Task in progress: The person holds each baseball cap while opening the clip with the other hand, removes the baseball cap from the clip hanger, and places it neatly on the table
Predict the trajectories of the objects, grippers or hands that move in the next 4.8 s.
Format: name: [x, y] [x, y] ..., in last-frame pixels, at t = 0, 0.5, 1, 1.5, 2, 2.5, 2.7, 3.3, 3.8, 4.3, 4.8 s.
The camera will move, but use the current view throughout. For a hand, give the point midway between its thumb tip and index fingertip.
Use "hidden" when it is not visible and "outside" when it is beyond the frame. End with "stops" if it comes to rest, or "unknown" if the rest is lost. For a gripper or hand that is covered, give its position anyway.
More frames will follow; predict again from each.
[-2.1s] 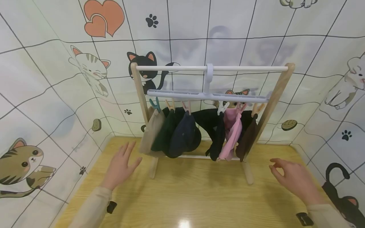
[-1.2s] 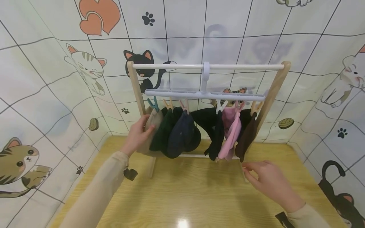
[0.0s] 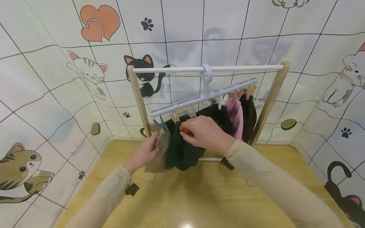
beige baseball cap: [159, 152] [167, 162] [173, 169] [173, 170] [168, 171] [167, 168] [166, 173] [164, 184] [160, 188] [157, 189] [153, 191]
left hand: [164, 143] [173, 153] [177, 164] [178, 166] [171, 170] [169, 170] [165, 175] [160, 181] [156, 182] [153, 180] [149, 181]
right hand: [184, 134] [173, 132] [173, 135] [171, 137] [171, 135] [172, 134] [171, 132] [171, 134] [166, 128] [172, 111] [180, 102]

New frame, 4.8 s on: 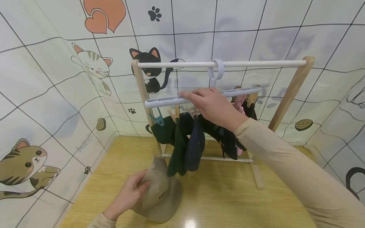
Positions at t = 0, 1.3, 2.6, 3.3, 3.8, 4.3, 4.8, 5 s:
beige baseball cap: [159, 193] [168, 192] [173, 195] stops
dark green baseball cap: [178, 146] [178, 146] [178, 146] [181, 133] [181, 134] [184, 138] stops
lavender clip hanger: [210, 96] [217, 91] [219, 92] stops
left hand: [155, 182] [154, 180] [156, 155] [176, 133] [184, 126] [188, 126] stops
right hand: [189, 100] [193, 95] [194, 94] [194, 98] [195, 99] [196, 99] [193, 99] [195, 97]

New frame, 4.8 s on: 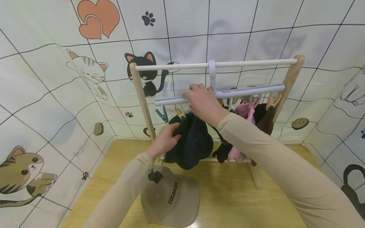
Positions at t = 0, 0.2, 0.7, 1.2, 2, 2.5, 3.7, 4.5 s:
dark green baseball cap: [177, 142] [178, 141] [180, 147] [179, 152] [183, 155] [187, 160] [184, 175] [182, 182]
lavender clip hanger: [216, 95] [215, 96] [216, 97] [213, 96] [213, 94] [213, 94] [204, 94] [213, 94]
left hand: [183, 129] [184, 130] [186, 133] [185, 135] [186, 140] [188, 143] [185, 156] [182, 164]
right hand: [189, 101] [191, 99] [183, 113] [176, 111] [183, 112] [184, 111] [179, 91] [187, 94]

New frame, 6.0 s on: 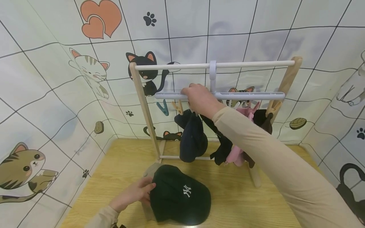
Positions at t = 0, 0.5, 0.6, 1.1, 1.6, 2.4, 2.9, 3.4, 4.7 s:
navy baseball cap: [193, 136] [193, 136] [193, 136] [193, 136] [193, 136] [193, 140] [192, 138] [187, 138] [185, 144]
lavender clip hanger: [214, 96] [215, 96] [215, 95] [216, 96] [215, 97] [216, 97] [211, 96] [207, 96] [205, 96]
left hand: [159, 187] [152, 175] [153, 171] [165, 159] [180, 144] [195, 131] [196, 133] [194, 132] [194, 138]

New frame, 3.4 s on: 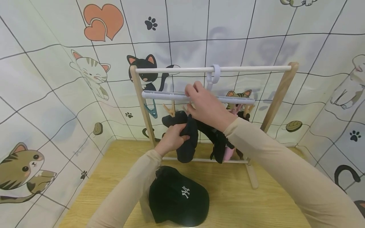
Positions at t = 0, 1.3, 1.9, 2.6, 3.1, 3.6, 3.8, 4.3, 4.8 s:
navy baseball cap: [188, 138] [188, 144] [194, 161] [188, 173] [183, 179] [186, 190] [188, 192] [187, 196] [188, 197]
lavender clip hanger: [206, 98] [204, 98] [204, 96] [199, 95] [199, 95] [199, 96] [198, 95] [199, 97] [203, 97]
left hand: [193, 134] [193, 139] [195, 153] [191, 163] [182, 167] [183, 166] [181, 172] [172, 177] [172, 182]
right hand: [189, 101] [189, 106] [189, 107] [189, 110] [227, 108] [226, 107] [229, 109] [240, 109] [249, 107]

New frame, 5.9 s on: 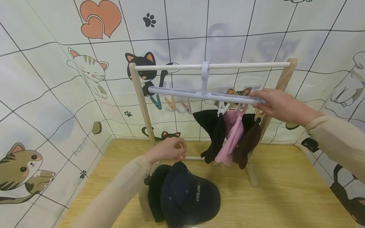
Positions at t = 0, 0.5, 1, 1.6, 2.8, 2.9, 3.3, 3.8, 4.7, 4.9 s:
black baseball cap: [213, 132] [213, 132] [213, 136] [215, 139] [213, 144] [213, 144] [213, 147] [213, 157] [205, 174] [200, 171]
left hand: [188, 152] [214, 141] [220, 129] [222, 130] [222, 134] [221, 134] [221, 136] [220, 142] [211, 151] [210, 154]
right hand: [254, 102] [255, 104] [253, 105] [252, 106] [236, 116] [234, 116] [229, 111] [229, 108] [233, 107] [233, 107]

